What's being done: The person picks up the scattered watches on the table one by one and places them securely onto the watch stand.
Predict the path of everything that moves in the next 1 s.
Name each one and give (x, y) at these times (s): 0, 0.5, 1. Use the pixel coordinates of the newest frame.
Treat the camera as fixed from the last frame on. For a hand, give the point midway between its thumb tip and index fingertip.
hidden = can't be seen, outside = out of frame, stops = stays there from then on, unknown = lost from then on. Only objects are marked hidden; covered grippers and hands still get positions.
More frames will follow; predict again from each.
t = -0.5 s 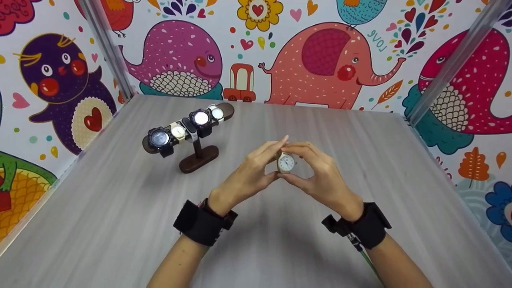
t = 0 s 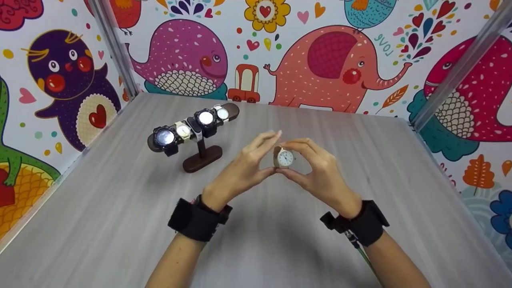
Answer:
white-faced watch with a pale strap: (285, 158) (258, 135) (250, 113)
left hand: (280, 155) (180, 132) (167, 140)
right hand: (281, 163) (254, 141) (246, 118)

